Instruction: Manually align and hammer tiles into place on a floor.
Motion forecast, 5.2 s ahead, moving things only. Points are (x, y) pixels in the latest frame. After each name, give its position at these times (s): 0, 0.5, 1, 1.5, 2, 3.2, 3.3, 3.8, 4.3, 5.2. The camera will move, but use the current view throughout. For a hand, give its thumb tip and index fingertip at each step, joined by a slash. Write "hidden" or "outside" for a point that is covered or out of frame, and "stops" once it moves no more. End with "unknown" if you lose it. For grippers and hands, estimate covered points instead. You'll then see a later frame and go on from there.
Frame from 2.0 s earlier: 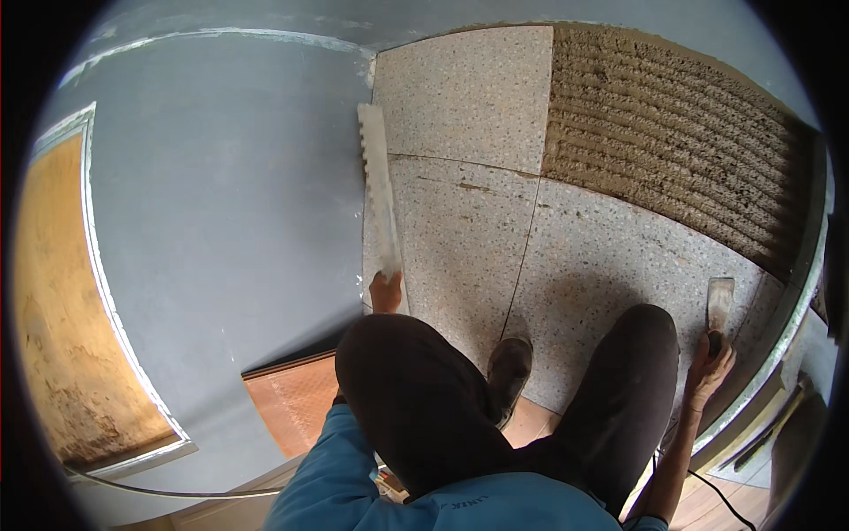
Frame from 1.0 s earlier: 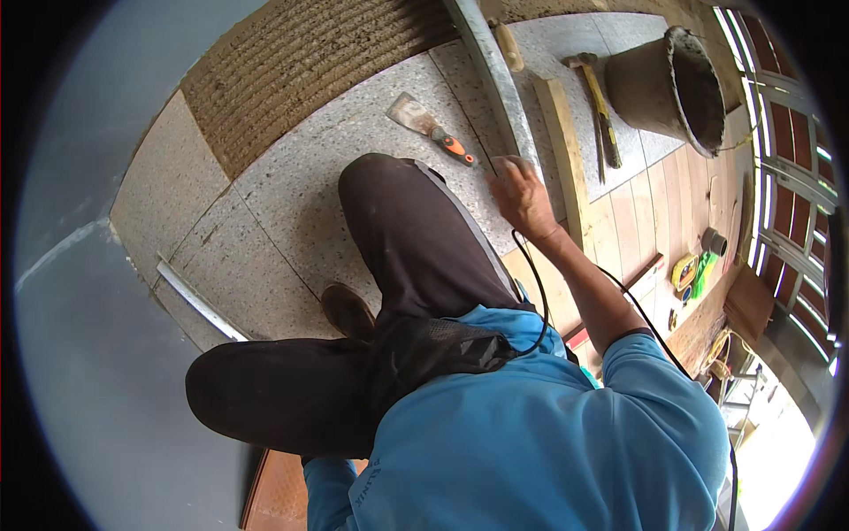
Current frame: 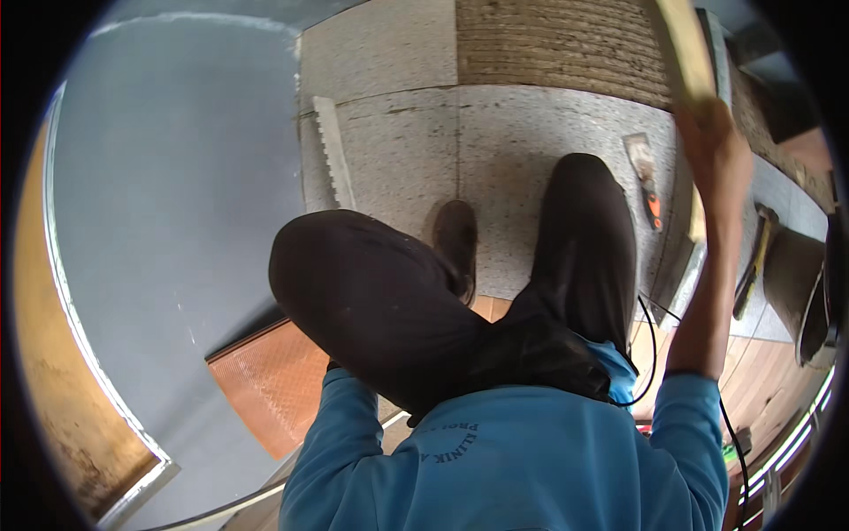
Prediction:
long notched metal spreader: (334, 159) (336, 221) stops
long wooden block: (695, 100) (374, 117) (361, 120) (361, 120) (352, 93) (348, 72) (348, 72) (347, 69) stops
left hand: (345, 262)/(330, 262) (355, 284)/(336, 285) (353, 286)/(329, 287) (382, 162)/(345, 153) (363, 127)/(342, 120) (359, 109)/(339, 103) (358, 111)/(337, 103) (358, 111)/(336, 104) (357, 124)/(335, 116) (355, 117)/(338, 112)
right hand: (682, 112)/(697, 115) (358, 113)/(375, 109) (370, 105)/(387, 102) (525, 88)/(529, 83) (558, 91)/(563, 89) (557, 97)/(559, 98) stops

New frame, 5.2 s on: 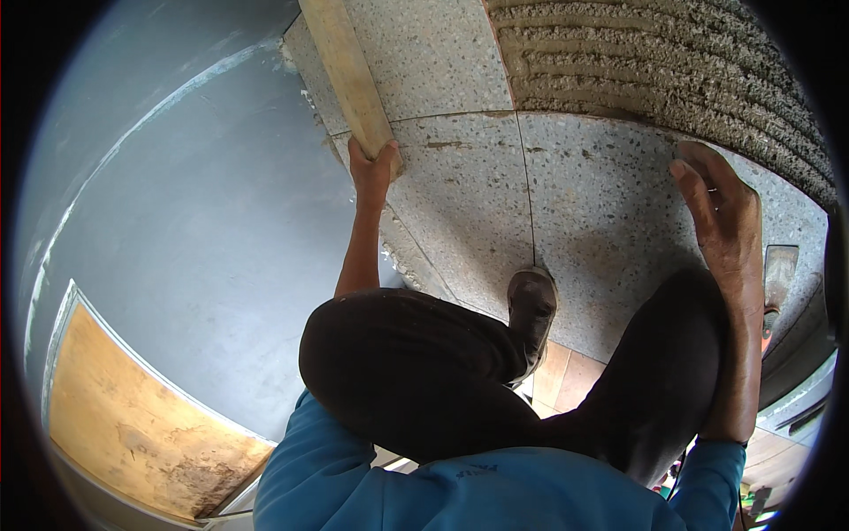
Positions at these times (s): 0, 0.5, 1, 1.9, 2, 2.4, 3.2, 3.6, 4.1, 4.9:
long wooden block: (352, 77) (355, 86) (352, 79) (362, 70) (361, 67) (363, 61) (365, 76) (370, 70) (358, 62) (357, 58)
left hand: (391, 140)/(370, 132) (384, 138)/(375, 135) (391, 117)/(342, 102) (388, 94)/(342, 78) (388, 92)/(342, 75) (387, 85)/(345, 69) (390, 84)/(335, 73) (390, 81)/(338, 57) stops
right hand: (681, 167)/(686, 147) (685, 165)/(689, 145) (745, 191)/(751, 161) (805, 394)/(813, 392) (801, 401)/(806, 400) (815, 386)/(809, 388) unknown

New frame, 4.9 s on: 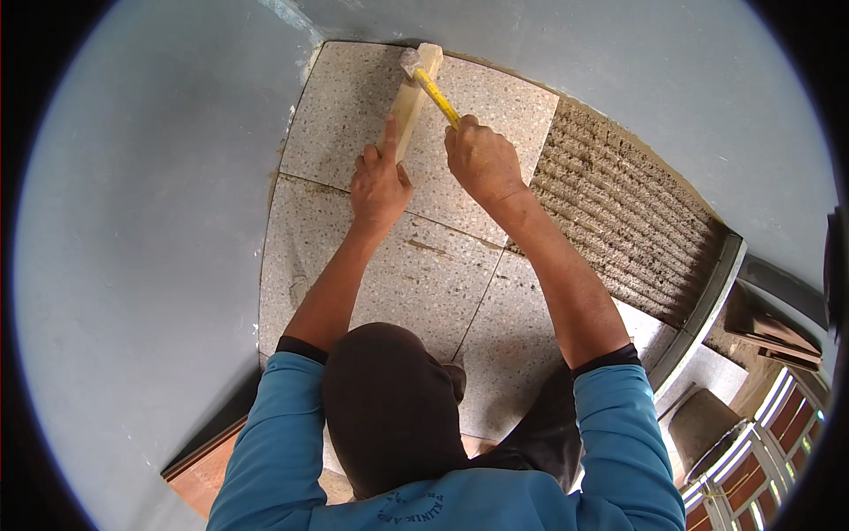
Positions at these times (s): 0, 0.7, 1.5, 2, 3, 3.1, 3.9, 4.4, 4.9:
long wooden block: (398, 129) (397, 131) (373, 136) (333, 141) (379, 136) (397, 138) (397, 133) (395, 138) (385, 136)
hammer with yellow and black handle: (450, 113) (443, 118) (436, 118) (370, 112) (430, 131) (440, 130) (435, 119) (431, 124) (424, 114)
left hand: (397, 171)/(387, 120) (398, 170)/(388, 119) (378, 173)/(361, 125) (343, 171)/(320, 128) (379, 170)/(364, 121) (394, 173)/(383, 122) (397, 177)/(386, 125) (396, 175)/(385, 126) (390, 172)/(375, 124)
right hand: (456, 134)/(468, 139) (448, 137)/(461, 142) (439, 135)/(458, 139) (380, 124)/(397, 126) (432, 148)/(451, 155) (441, 147)/(459, 154) (438, 137)/(454, 144) (434, 140)/(451, 146) (426, 129)/(444, 134)

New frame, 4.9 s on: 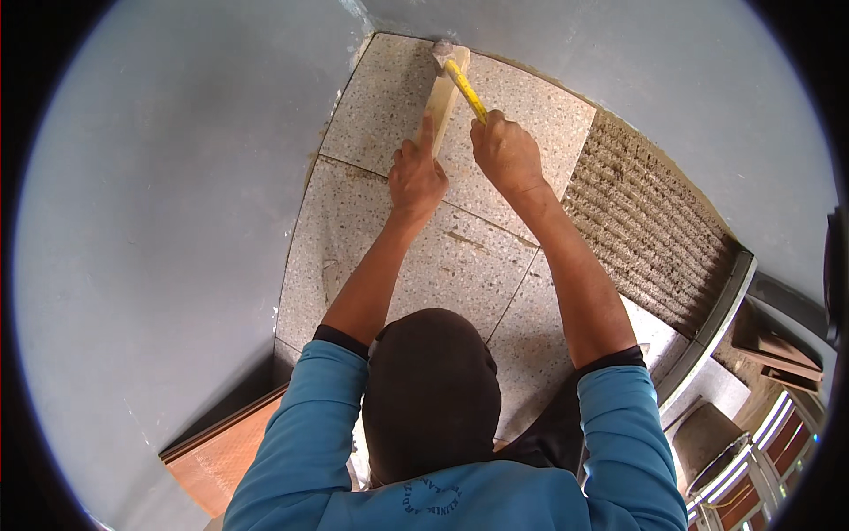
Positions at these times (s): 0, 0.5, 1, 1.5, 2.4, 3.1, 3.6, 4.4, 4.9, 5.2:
long wooden block: (432, 129) (433, 129) (395, 169) (395, 204) (415, 263) (419, 272) (419, 272) (382, 258) stops
hammer with yellow and black handle: (479, 110) (476, 116) (581, 239) (604, 298) (560, 306) (470, 273) (469, 273) (431, 243) stops
left hand: (433, 165)/(424, 116) (436, 165)/(426, 116) (408, 179)/(384, 136) (396, 229)/(373, 186) (425, 284)/(400, 263) (438, 278)/(412, 258) (441, 281)/(411, 258) (402, 259)/(378, 244) stops
right hand: (478, 125)/(493, 132) (474, 131)/(489, 138) (565, 233)/(564, 242) (593, 283)/(588, 297) (551, 299)/(556, 302) (468, 295)/(478, 284) (469, 296)/(475, 288) (434, 265)/(441, 253) (436, 264)/(442, 250) (436, 257)/(443, 249)

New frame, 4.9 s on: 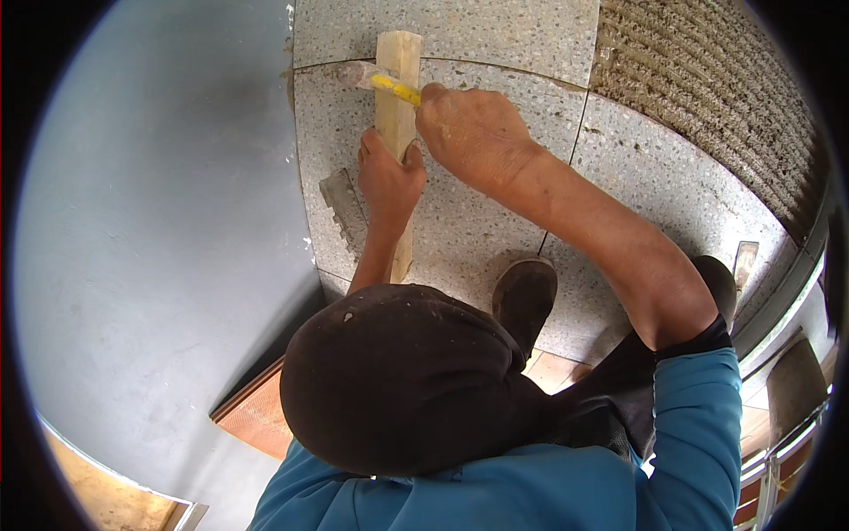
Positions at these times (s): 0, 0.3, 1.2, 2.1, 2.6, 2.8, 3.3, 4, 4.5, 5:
long wooden block: (397, 151) (396, 151) (396, 144) (393, 141) (371, 163) stops
hammer with yellow and black handle: (428, 102) (428, 103) (798, 194) (702, 144) (733, 133) (728, 15) (619, 8) (578, 26) (558, 35) (559, 31)
left hand: (416, 149)/(384, 137) (416, 149)/(385, 137) (564, 124)/(546, 70) (403, 126)/(367, 113) (522, 74)/(467, 36) (546, 71)/(469, 28) unknown
right hand: (441, 137)/(447, 117) (436, 127)/(446, 115) (800, 150)/(778, 165) (678, 111)/(685, 140) (695, 103)/(690, 121) outside outside outside/(593, 4) outside/(574, 6) outside/(587, 0)

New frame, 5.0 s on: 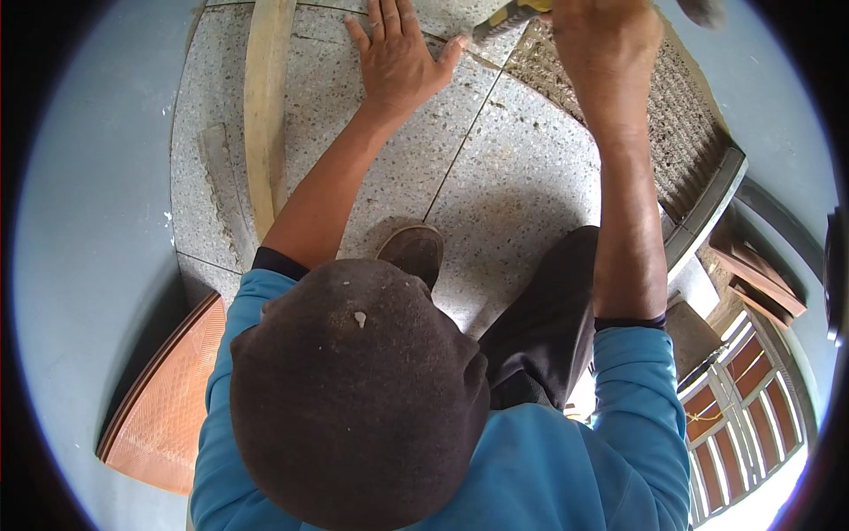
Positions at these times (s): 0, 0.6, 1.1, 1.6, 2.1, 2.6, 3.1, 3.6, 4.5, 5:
long wooden block: (264, 108) (264, 108) (264, 108) (284, 137) (362, 163) stops
hammer with yellow and black handle: (533, 7) (540, 8) outside outside outside outside outside outside (490, 1) outside
left hand: (455, 43)/outside (457, 43)/outside (456, 41)/outside (316, 88)/(273, 72) outside outside (412, 23)/outside (425, 27)/outside stops

